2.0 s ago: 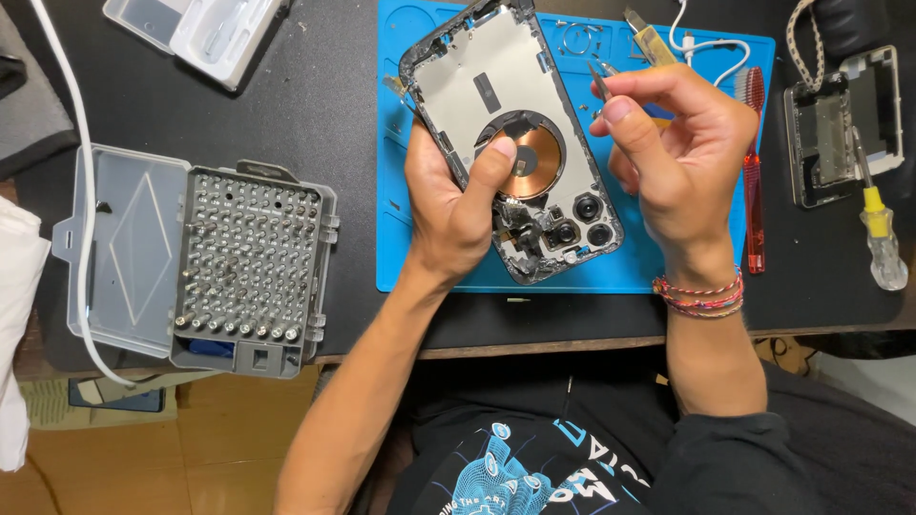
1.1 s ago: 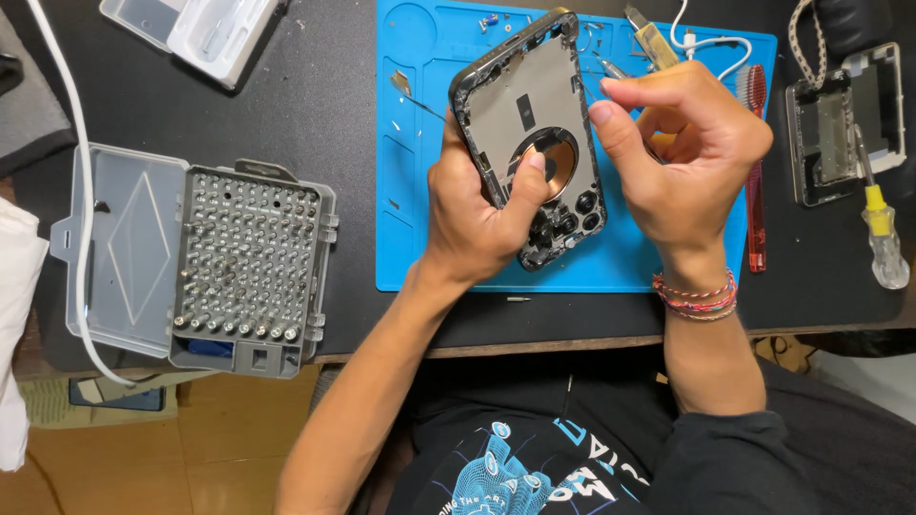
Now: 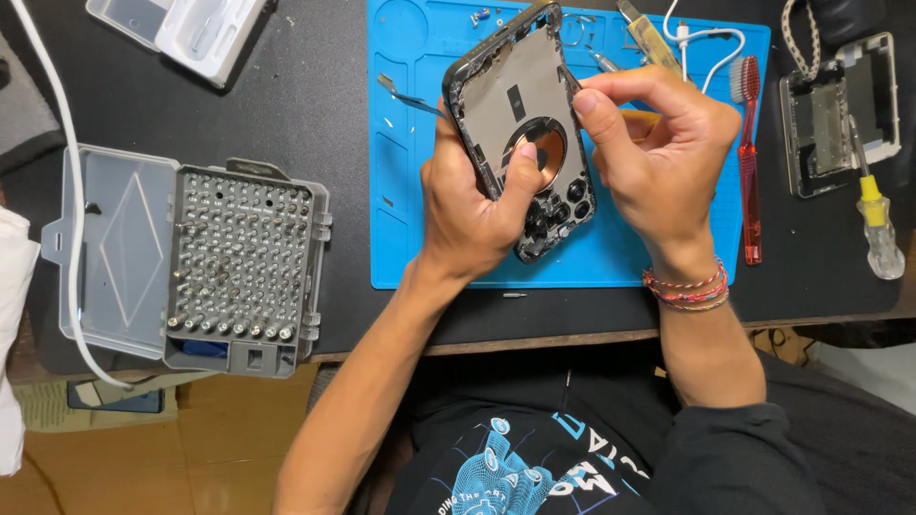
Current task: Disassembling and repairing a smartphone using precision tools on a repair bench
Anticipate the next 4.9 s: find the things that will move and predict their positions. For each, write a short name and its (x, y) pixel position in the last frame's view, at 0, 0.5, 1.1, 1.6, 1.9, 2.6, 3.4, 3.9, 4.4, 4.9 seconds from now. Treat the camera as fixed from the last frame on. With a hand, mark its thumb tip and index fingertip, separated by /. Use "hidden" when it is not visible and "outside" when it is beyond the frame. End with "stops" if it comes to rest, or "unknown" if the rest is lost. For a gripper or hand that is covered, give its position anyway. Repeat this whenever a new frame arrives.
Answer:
opened smartphone housing with copper coil: (520, 133) (521, 138) (520, 144) (418, 92) (436, 81) (451, 76) (505, 51) (514, 48) (539, 71) (543, 171)
metal tweezers: (581, 94) (587, 97) (591, 105) (592, 118) (592, 127) (617, 109) (680, 66) (688, 64) (718, 51) (705, 65)
left hand: (530, 150)/(498, 104) (522, 148)/(490, 95) (519, 141)/(506, 110) (404, 87)/(338, 20) (423, 90)/(364, 40) (445, 92)/(383, 44) (479, 101)/(446, 52) (480, 91)/(468, 56) (496, 155)/(488, 220) (488, 138)/(461, 76)
right hand: (585, 89)/(588, 97) (591, 92)/(587, 104) (597, 104)/(596, 113) (602, 119)/(577, 143) (549, 151)/(556, 162) (570, 146)/(570, 139) (629, 108)/(640, 115) (654, 91)/(653, 100) (669, 77)/(695, 107) (666, 98)/(663, 122)

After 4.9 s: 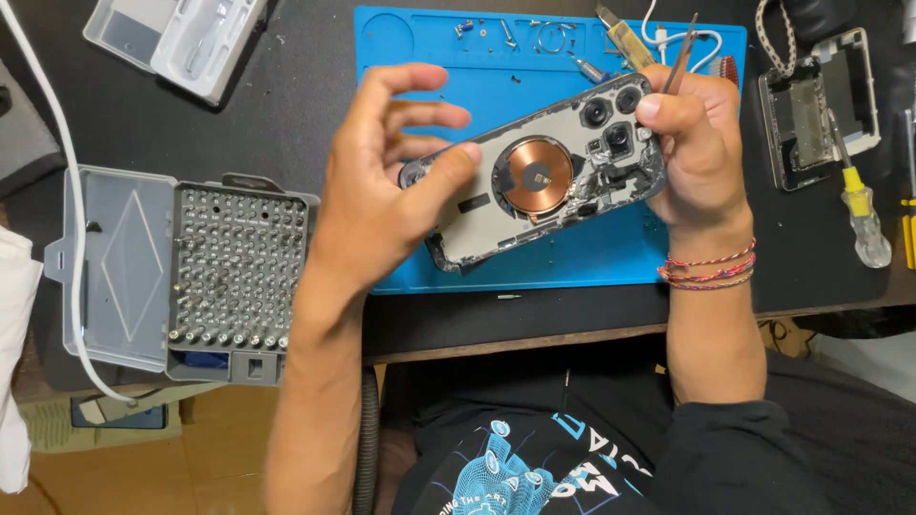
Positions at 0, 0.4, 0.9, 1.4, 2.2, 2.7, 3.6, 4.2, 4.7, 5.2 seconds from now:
opened smartphone housing with copper coil: (530, 176) (537, 190) (507, 126) (497, 109) (508, 113) stops
metal tweezers: (678, 69) (657, 78) (670, 56) (657, 103) (545, 136) (540, 144) (536, 151) (520, 140) (515, 134) (522, 149)
left hand: (471, 147)/(442, 90) (516, 193)/(518, 184) (484, 132)/(488, 116) (475, 121)/(468, 81) (485, 125)/(483, 108) (487, 131)/(468, 104) (482, 133)/(462, 108) stops
right hand: (643, 102)/(642, 125) (626, 105)/(657, 142) (648, 69)/(608, 53) (681, 81)/(623, 51) (528, 132)/(536, 122) (521, 132)/(530, 135) (507, 129)/(516, 132) (511, 136)/(515, 134) (515, 138)/(522, 138) (501, 132)/(510, 136)

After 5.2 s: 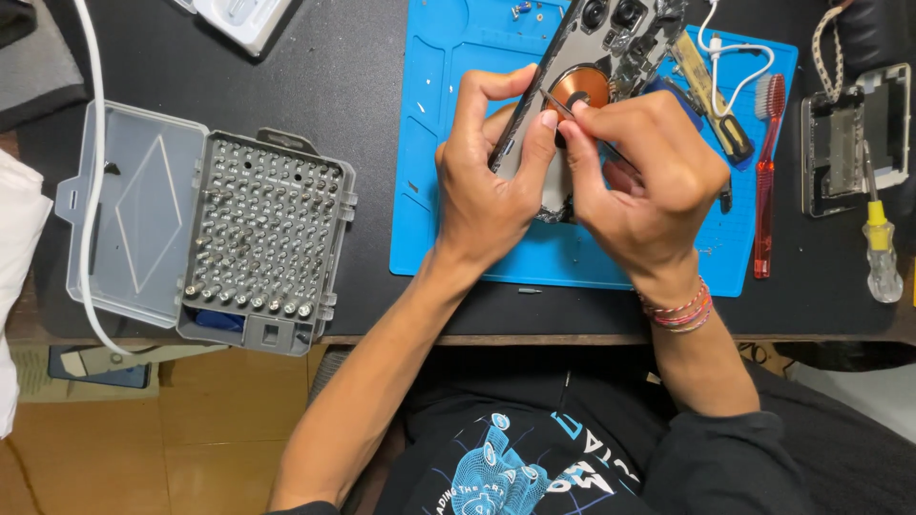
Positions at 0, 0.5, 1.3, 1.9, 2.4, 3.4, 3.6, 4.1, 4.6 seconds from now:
metal tweezers: (588, 134) (579, 120) (602, 137) (595, 125) (608, 130) (593, 118) (602, 127) (608, 134) (615, 124)
left hand: (550, 116)/(532, 86) (549, 119)/(531, 84) (551, 123)/(536, 86) (553, 120)/(533, 86) (553, 124)/(539, 87) (551, 115)/(547, 81) (550, 115)/(540, 84) (542, 112)/(538, 78) (553, 119)/(551, 84)
right hand: (568, 114)/(577, 119) (574, 118)/(577, 117) (575, 111)/(584, 121) (576, 113)/(583, 109) (576, 108)/(583, 109) (578, 112)/(583, 94) (580, 100)/(578, 106) (570, 106)/(578, 90) (581, 107)/(588, 99)

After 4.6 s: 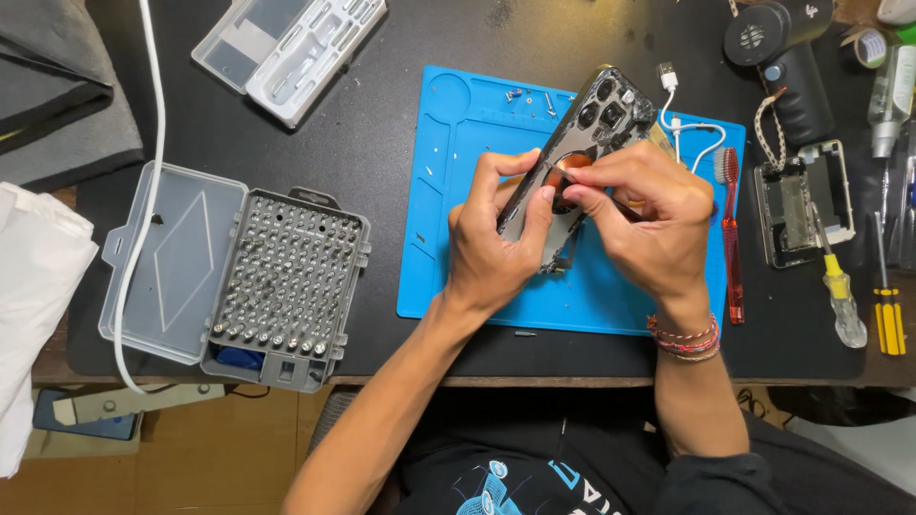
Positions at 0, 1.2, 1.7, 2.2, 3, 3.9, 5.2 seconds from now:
opened smartphone housing with copper coil: (574, 170) (567, 171) (570, 182) (569, 185) (566, 199) (555, 150) (490, 113)
metal tweezers: (593, 190) (589, 190) (585, 183) (579, 160) hidden (704, 110) (660, 180)
left hand: (542, 186)/(539, 159) (537, 186)/(533, 161) (545, 190)/(541, 165) (544, 190)/(540, 166) (546, 195)/(537, 177) (506, 150)/(496, 119) (442, 129)/(421, 94)
right hand: (565, 177)/(569, 171) (564, 167)/(563, 172) (573, 165)/(573, 173) (588, 133)/(581, 161) (574, 130)/(570, 132) (688, 106)/(648, 115) (607, 177)/(590, 171)

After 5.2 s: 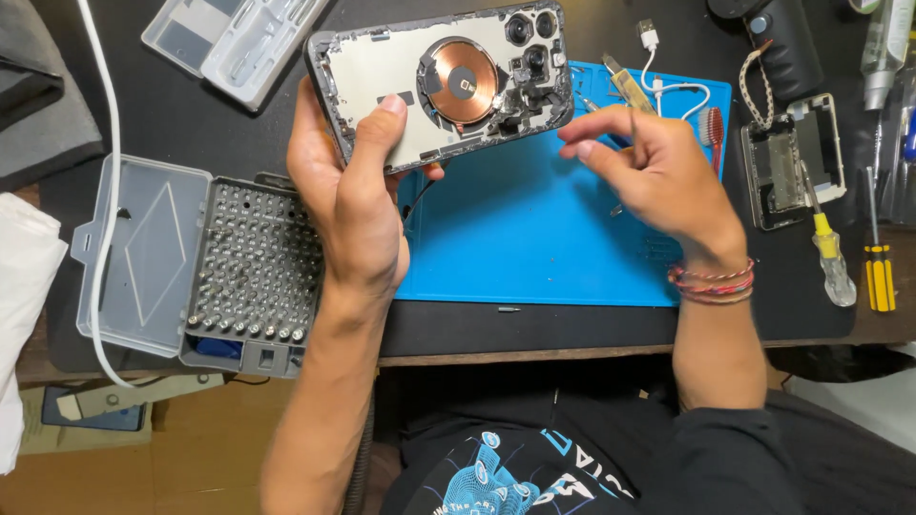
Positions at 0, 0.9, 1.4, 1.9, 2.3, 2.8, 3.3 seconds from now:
opened smartphone housing with copper coil: (444, 84) (446, 90) (499, 124) (557, 84) (574, 77) (528, 143) (542, 163)
metal tweezers: (634, 146) (638, 153) (640, 157) (703, 139) (718, 140) (651, 144) (670, 160)
left hand: (393, 103)/(370, 67) (398, 104)/(378, 73) (451, 123)/(441, 96) (434, 115)/(425, 77) (463, 117)/(492, 116) (435, 138)/(448, 131) (460, 183)/(456, 167)
right hand: (580, 146)/(563, 140) (548, 198)/(527, 197) (608, 123)/(577, 132) (662, 103)/(633, 122) (674, 104)/(644, 114) (623, 129)/(612, 160) (620, 178)/(604, 148)

